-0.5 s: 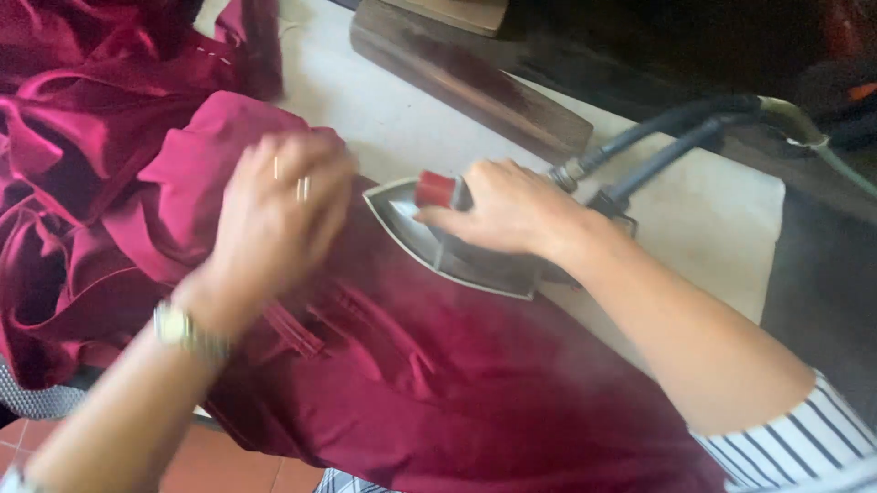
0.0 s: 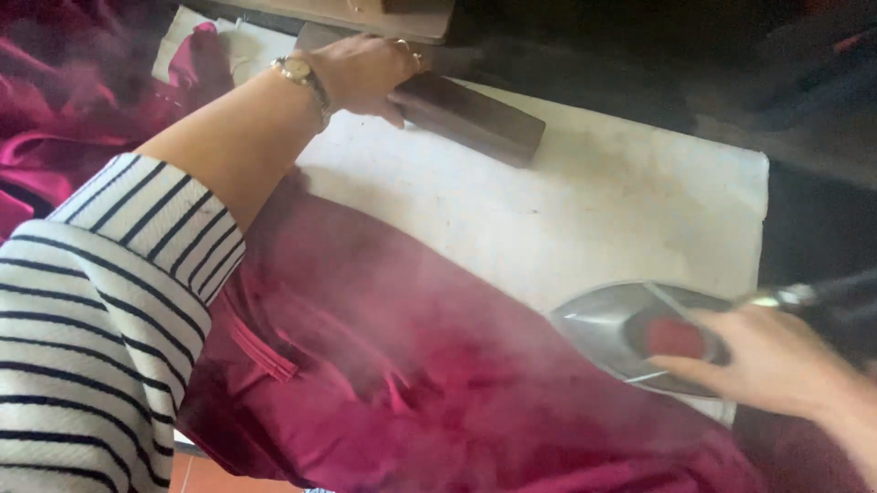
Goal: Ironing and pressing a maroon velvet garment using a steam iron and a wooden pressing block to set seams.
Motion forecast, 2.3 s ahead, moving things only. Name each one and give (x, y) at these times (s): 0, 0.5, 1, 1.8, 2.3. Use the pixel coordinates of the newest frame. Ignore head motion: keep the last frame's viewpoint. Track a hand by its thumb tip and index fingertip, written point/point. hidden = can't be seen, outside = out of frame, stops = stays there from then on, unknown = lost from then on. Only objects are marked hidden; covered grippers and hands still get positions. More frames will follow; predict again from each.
steam iron with red button: (665, 340) (754, 275) (741, 272) (732, 268) (724, 262)
dark wooden pressing block: (422, 96) (454, 217) (465, 285) (568, 344) (531, 309)
left hand: (405, 126)/(416, 70) (409, 202)/(446, 170) (424, 293)/(454, 242) (528, 350)/(552, 296) (483, 307)/(514, 261)
right hand: (657, 363)/(655, 309) (753, 218)/(784, 283) (716, 199)/(782, 261) (710, 197)/(788, 274) (713, 194)/(766, 269)

